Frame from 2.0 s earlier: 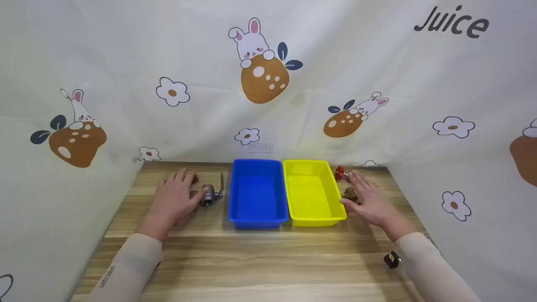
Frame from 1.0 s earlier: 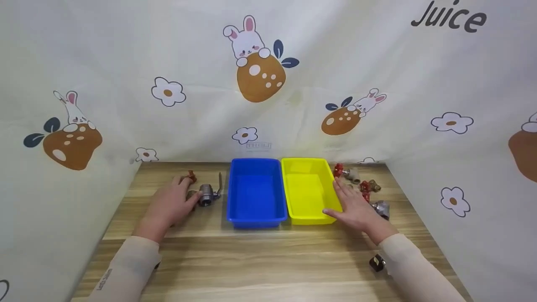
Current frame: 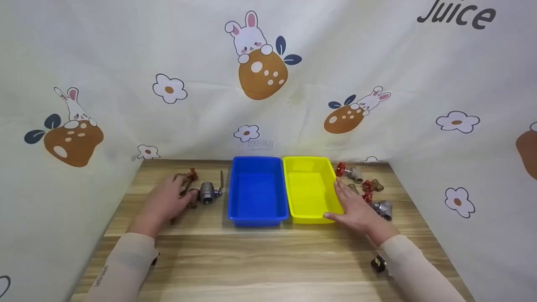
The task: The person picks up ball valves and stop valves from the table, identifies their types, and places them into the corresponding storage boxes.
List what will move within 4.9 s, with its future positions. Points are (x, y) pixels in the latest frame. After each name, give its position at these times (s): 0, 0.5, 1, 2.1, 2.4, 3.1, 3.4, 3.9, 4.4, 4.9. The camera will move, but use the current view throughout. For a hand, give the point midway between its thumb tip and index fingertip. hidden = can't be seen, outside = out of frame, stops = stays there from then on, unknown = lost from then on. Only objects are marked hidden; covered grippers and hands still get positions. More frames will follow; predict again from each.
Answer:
small brass stop valve with red handwheel: (188, 176) (188, 176) (188, 176) hidden hidden hidden hidden hidden (196, 159) (206, 158)
left hand: (188, 187) (182, 180) (181, 173) (185, 177) (186, 178) (187, 180) (186, 177) (185, 163) (192, 160) (203, 161)

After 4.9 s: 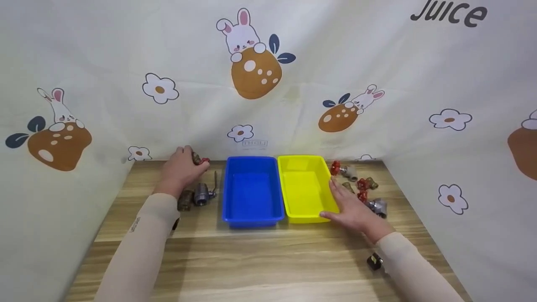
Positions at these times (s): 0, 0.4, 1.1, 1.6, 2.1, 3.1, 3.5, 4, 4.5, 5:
small brass stop valve with red handwheel: (199, 159) (206, 160) (216, 158) (225, 155) (235, 153) (249, 152) (253, 151) (255, 151) (259, 149) (261, 150)
left hand: (197, 162) (205, 162) (219, 160) (229, 157) (239, 155) (251, 156) (256, 155) (257, 154) (260, 152) (262, 152)

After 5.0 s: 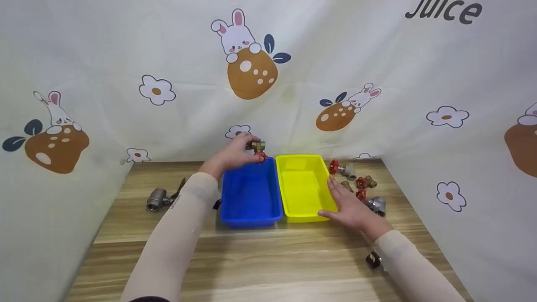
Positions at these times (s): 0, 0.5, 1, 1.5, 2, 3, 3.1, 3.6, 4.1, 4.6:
small brass stop valve with red handwheel: (258, 150) (261, 152) (262, 155) (262, 158) (261, 160) (263, 165) (263, 165) (264, 168) (264, 171) (265, 173)
left hand: (259, 152) (261, 153) (261, 155) (261, 158) (260, 161) (263, 169) (263, 170) (263, 172) (264, 177) (263, 178)

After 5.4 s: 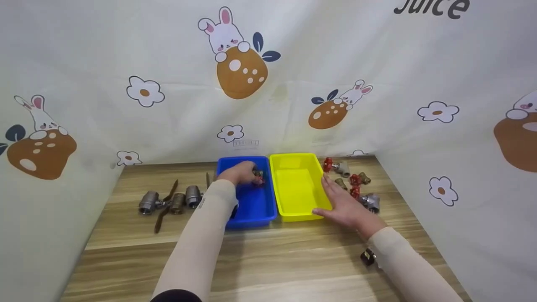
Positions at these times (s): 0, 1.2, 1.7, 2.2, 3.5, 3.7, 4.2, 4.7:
left hand: (257, 180) (258, 181) (257, 171) (241, 169) (225, 192) (226, 195) (229, 199) (229, 201)

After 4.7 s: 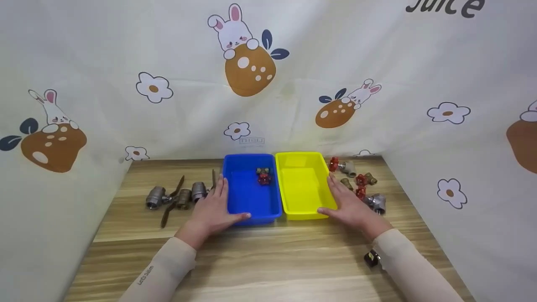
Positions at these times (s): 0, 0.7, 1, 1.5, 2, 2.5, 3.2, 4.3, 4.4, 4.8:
silver stop valve with red handwheel: (373, 200) (373, 200) (373, 200) (373, 200) (373, 200) (373, 200) (358, 198) stops
right hand: (320, 195) (321, 195) (323, 192) (330, 183) (343, 181) (368, 182) (362, 196) (362, 203) stops

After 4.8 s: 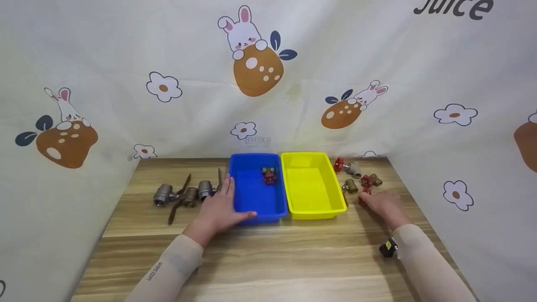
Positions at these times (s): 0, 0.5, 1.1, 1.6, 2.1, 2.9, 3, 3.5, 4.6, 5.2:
silver stop valve with red handwheel: (365, 197) (366, 198) (366, 193) (366, 185) (357, 179) (339, 181) (337, 181) (325, 179) (293, 177) (279, 176)
right hand: (368, 202) (366, 206) (365, 200) (363, 189) (355, 181) (335, 181) (333, 180) (321, 178) (291, 177) (277, 174)

